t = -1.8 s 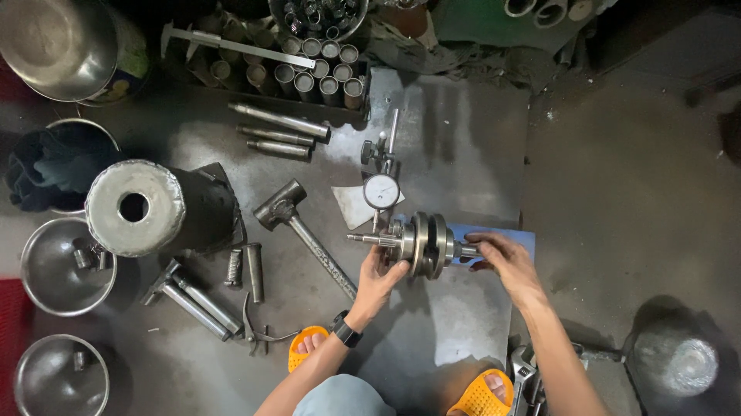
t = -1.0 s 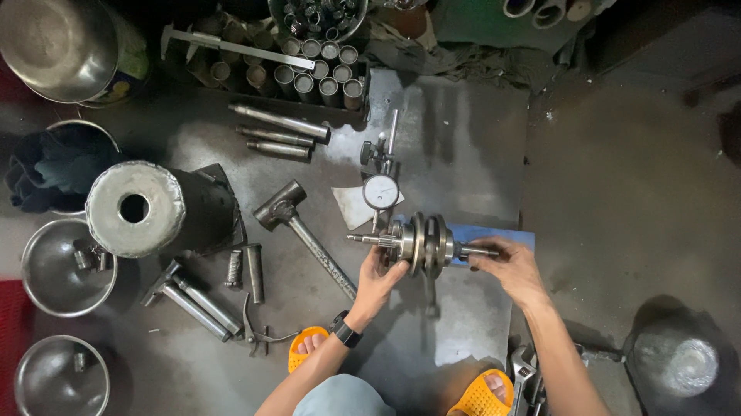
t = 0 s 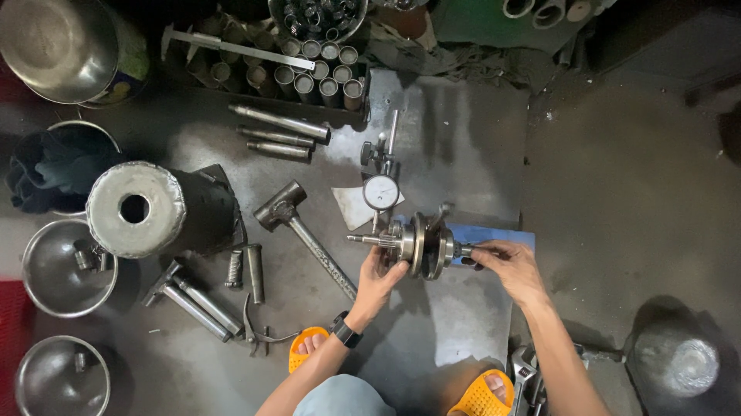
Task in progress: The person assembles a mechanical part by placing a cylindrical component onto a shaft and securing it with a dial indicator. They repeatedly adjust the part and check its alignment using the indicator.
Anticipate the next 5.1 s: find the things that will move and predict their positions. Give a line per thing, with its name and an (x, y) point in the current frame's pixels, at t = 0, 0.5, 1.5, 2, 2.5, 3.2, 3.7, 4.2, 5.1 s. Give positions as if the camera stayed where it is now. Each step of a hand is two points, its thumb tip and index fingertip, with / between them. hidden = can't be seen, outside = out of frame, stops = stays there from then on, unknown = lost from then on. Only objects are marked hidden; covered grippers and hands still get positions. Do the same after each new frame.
steel crankshaft with connecting rod: (426, 246) (426, 246) (451, 259) (583, 336) (726, 394) outside (672, 400) (470, 293) (416, 258)
left hand: (404, 264)/(396, 237) (404, 265)/(394, 236) (380, 221)/(410, 219) (579, 258)/(585, 274) (727, 362)/(719, 345) (647, 396)/(652, 387) (683, 399)/(683, 354) (411, 280)/(419, 271) (377, 264)/(377, 260)
right hand: (474, 257)/(473, 249) (476, 250)/(470, 243) (467, 322)/(497, 262) (644, 386)/(588, 277) (681, 394)/outside outside outside/(712, 399) (503, 344)/(525, 246) (451, 269)/(449, 250)

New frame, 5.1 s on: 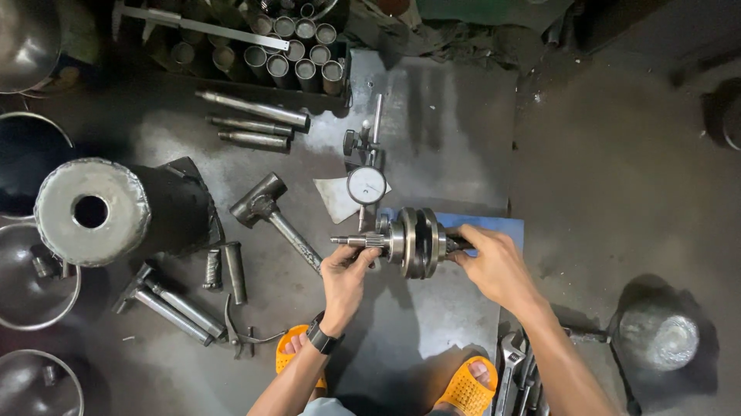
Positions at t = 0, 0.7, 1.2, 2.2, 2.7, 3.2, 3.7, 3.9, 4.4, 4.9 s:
left hand: (376, 250)/(375, 246) (383, 258)/(363, 218) (391, 262)/(370, 225) (391, 264)/(371, 225) (392, 264)/(371, 225) (392, 266)/(370, 226) (391, 267)/(371, 227) (390, 265)/(371, 226) (358, 188)/(330, 135) (360, 178)/(350, 131)
right hand: (453, 254)/(451, 234) (468, 244)/(466, 232) (465, 247)/(460, 249) (466, 248)/(464, 250) (465, 250)/(459, 248) (458, 261)/(458, 241) (465, 243)/(458, 252) (460, 255)/(458, 246) (476, 241)/(465, 248) (473, 261)/(466, 246)

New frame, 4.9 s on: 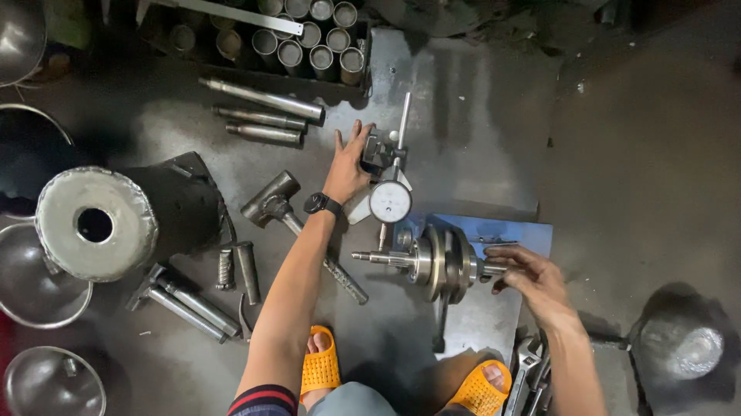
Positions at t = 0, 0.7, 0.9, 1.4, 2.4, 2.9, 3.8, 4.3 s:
steel crankshaft with connecting rod: (443, 263) (445, 267) (445, 267) (444, 267) (445, 267) (437, 270) (439, 280) (440, 280)
left hand: (379, 176)/(370, 126) (376, 172)/(372, 126) (376, 173)/(370, 126) (377, 177)/(370, 127) (372, 187)/(363, 134) (399, 289)/(390, 250) (413, 302)/(391, 243) (416, 301)/(393, 244)
right hand: (498, 273)/(491, 255) (505, 262)/(495, 269) (506, 263)/(496, 266) (499, 271)/(495, 275) (514, 252)/(494, 270) (493, 283)/(491, 270) (499, 290)/(495, 279) (504, 287)/(494, 269)

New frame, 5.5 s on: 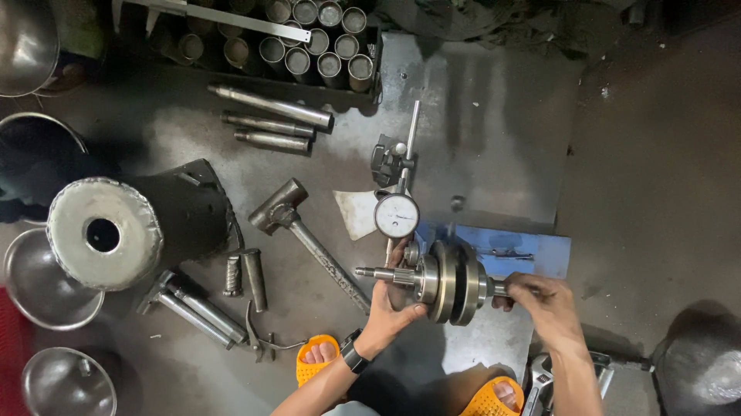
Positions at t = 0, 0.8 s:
right hand: (513, 288)/(506, 287) (522, 290)/(510, 267)

